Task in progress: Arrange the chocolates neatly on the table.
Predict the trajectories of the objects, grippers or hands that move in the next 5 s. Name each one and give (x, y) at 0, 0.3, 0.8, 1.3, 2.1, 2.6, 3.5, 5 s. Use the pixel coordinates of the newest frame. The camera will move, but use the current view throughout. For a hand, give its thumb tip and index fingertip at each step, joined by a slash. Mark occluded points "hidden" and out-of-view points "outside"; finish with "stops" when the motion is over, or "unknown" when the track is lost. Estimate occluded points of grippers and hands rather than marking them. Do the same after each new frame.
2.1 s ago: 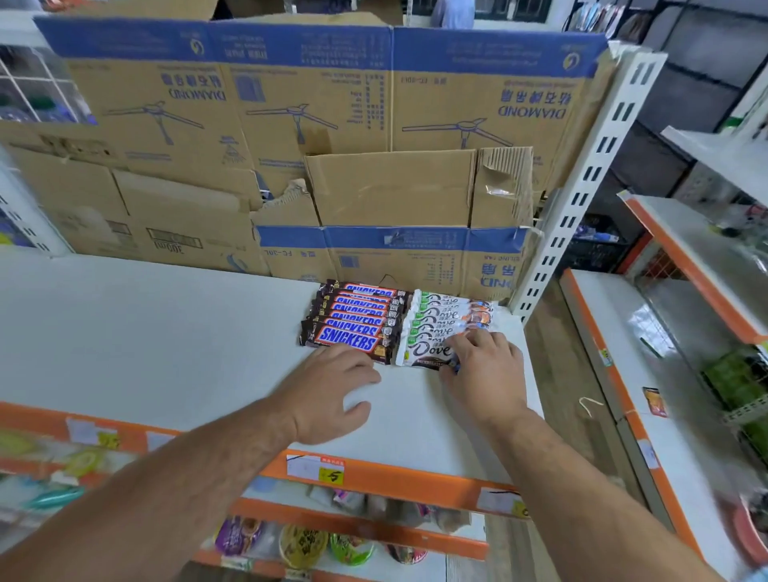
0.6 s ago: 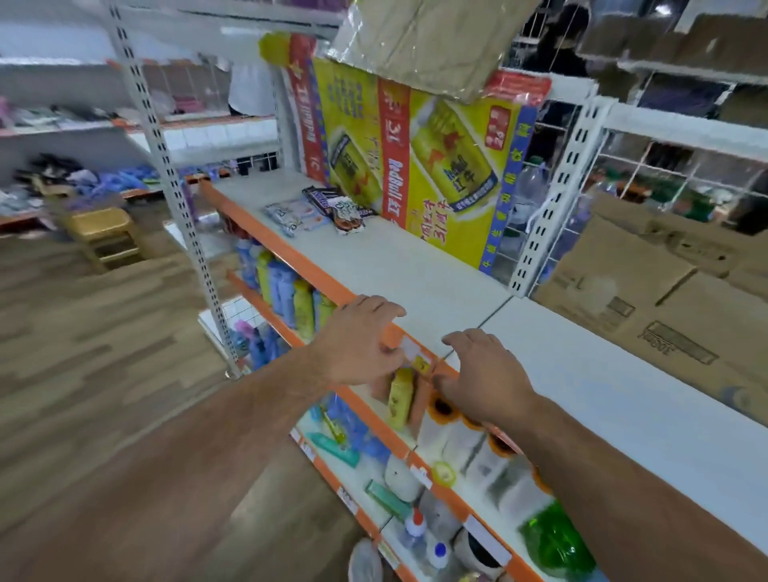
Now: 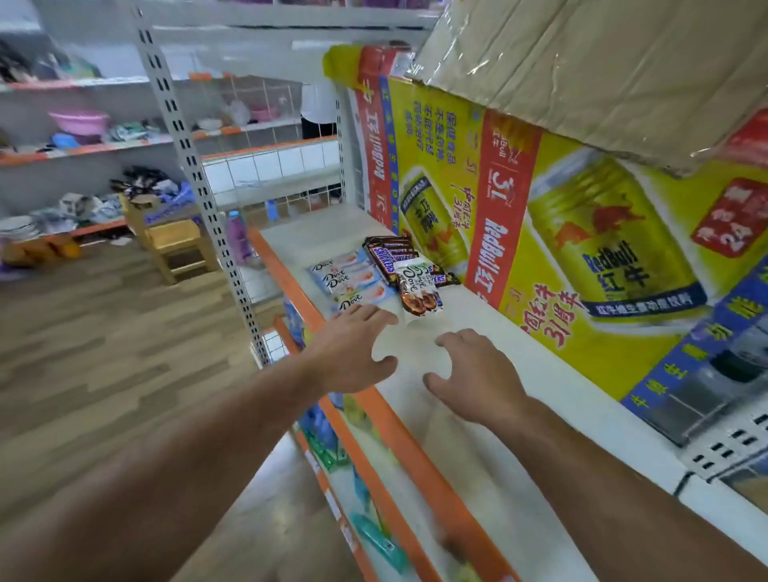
large Snickers bar: (386, 262) (386, 262) (386, 264) (391, 258) (545, 441) outside hidden hidden
white Dove bar: (418, 286) (418, 286) (409, 276) (406, 286) (529, 518) outside hidden hidden
left hand: (395, 355)/(396, 315) (368, 294)/(382, 275) (365, 256)/(393, 249) (377, 257)/(391, 250) (508, 425)/(538, 414) outside unknown
right hand: (423, 372)/(436, 337) (404, 321)/(417, 305) (395, 291)/(421, 282) (401, 302)/(417, 288) (542, 571)/(562, 525) outside unknown

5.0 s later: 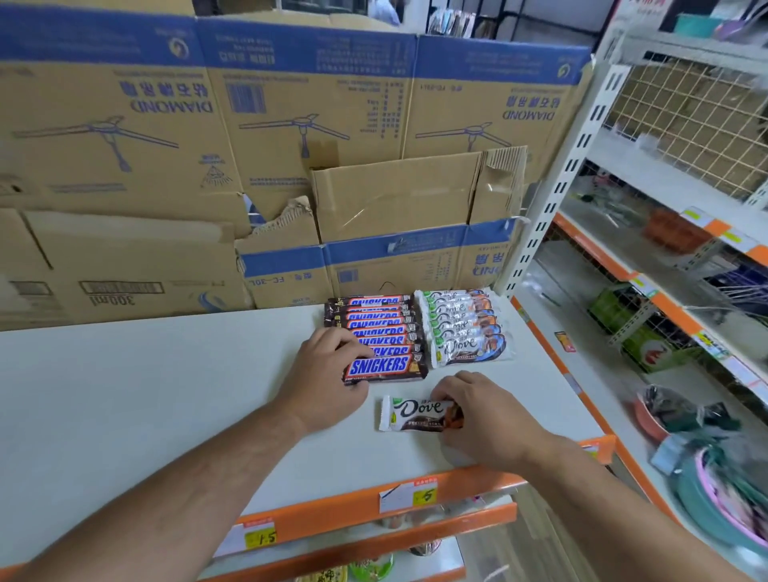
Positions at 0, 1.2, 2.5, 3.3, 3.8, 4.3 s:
white Dove bar: (419, 414) (468, 354) stops
left hand: (363, 380)/(370, 354) (425, 425)/(417, 401) (221, 477)/(220, 418) outside outside outside
right hand: (446, 428)/(433, 399) (476, 373)/(473, 349) (300, 465)/(305, 406) outside outside outside

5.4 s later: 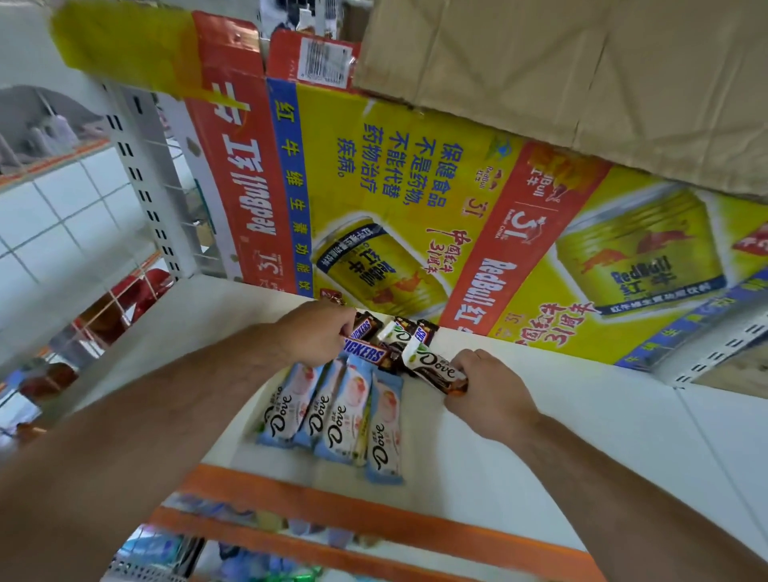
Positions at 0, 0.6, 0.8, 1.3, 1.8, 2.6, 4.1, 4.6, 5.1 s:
large Snickers bar: (364, 350) (453, 371) (542, 409) outside outside outside outside outside outside
white Dove bar: (436, 367) (505, 419) (596, 473) outside outside outside outside outside outside
left hand: (339, 336)/(346, 336) (435, 354)/(449, 357) (522, 390)/(544, 399) outside outside outside outside outside outside
right hand: (450, 394)/(453, 370) (534, 443)/(522, 408) (632, 502)/(608, 457) outside outside outside outside outside outside

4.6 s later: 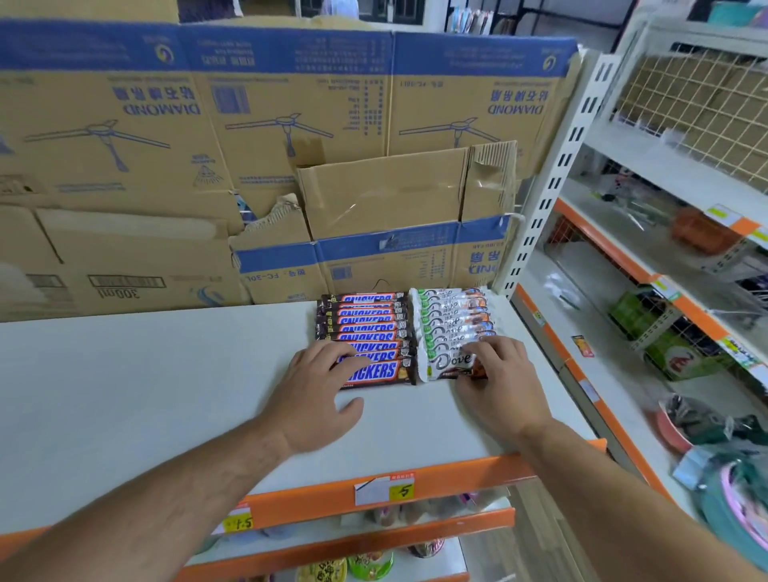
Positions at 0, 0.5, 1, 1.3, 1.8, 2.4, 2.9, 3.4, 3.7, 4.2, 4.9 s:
left hand: (359, 397)/(364, 362) (348, 415)/(339, 365) (184, 508)/(169, 441) outside outside outside outside outside outside outside outside
right hand: (465, 381)/(464, 354) (448, 401)/(450, 374) (300, 481)/(296, 430) (82, 542)/(90, 471) outside outside outside outside outside outside outside

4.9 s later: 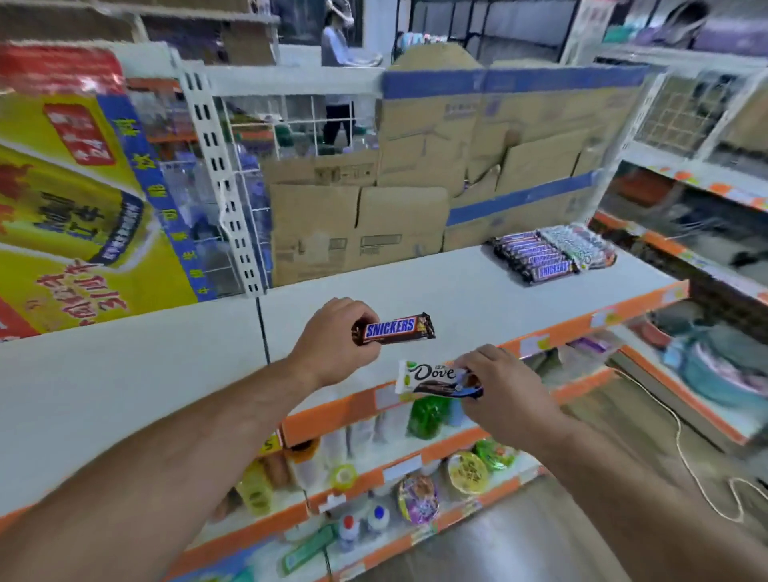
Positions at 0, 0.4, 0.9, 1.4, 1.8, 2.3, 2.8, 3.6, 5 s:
small Snickers bar: (394, 329) (458, 276) (458, 260) stops
white Dove bar with blue end: (438, 379) (496, 307) (488, 266) (517, 264) (604, 268) (620, 259) (620, 257) (628, 254) hidden
left hand: (377, 343)/(377, 327) (445, 285)/(446, 275) (450, 265)/(448, 260) (455, 257)/(450, 250) (545, 276)/(533, 273) (578, 292)/(563, 290) (576, 291)/(563, 289) (582, 289)/(560, 287) (100, 505)/(77, 481)
right hand: (469, 395)/(453, 364) (517, 329)/(505, 309) (511, 291)/(497, 277) (529, 288)/(514, 277) (604, 286)/(587, 276) (625, 275)/(608, 262) (610, 271)/(599, 259) (614, 271)/(604, 256) (172, 464)/(152, 436)

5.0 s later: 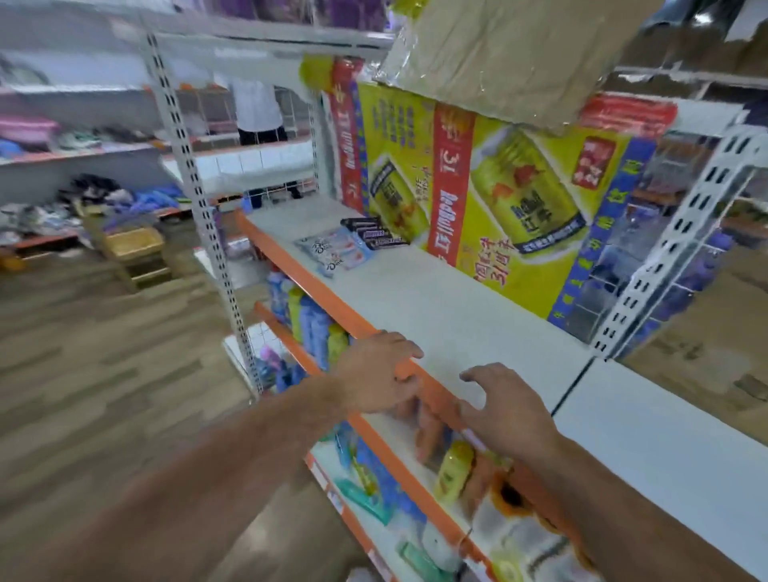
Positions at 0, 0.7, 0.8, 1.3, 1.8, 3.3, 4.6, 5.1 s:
small Snickers bar: (386, 244) (386, 244) (386, 244) (388, 247) (408, 273) outside outside outside
mini Snickers bar: hidden (373, 225) (373, 225) (382, 235) (404, 243) (742, 497) outside outside
left hand: (416, 375)/(418, 353) (362, 246)/(365, 241) (361, 236)/(364, 235) (377, 240)/(384, 232) (400, 247)/(406, 242) (731, 510)/(755, 493) outside outside
right hand: (454, 398)/(460, 372) (394, 266)/(398, 258) (392, 260)/(396, 251) (393, 255)/(399, 241) (411, 283)/(419, 281) outside outside outside

